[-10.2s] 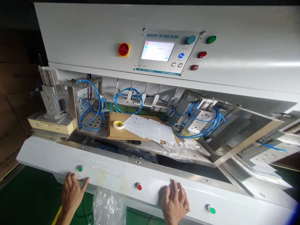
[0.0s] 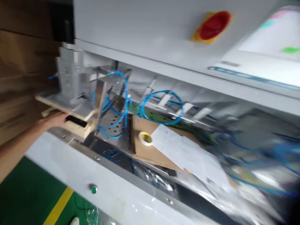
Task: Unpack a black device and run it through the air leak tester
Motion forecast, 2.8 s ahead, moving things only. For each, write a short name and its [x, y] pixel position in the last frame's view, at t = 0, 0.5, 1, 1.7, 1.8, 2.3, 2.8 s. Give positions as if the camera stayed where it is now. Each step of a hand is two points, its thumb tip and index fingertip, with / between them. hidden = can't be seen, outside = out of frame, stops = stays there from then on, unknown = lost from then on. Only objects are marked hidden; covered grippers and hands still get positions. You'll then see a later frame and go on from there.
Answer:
black device: [75, 120] [66, 116] [83, 139] [120, 186] [120, 184] [122, 182] [125, 184]
left hand: [66, 120]/[70, 117] [65, 115]/[59, 114] unknown

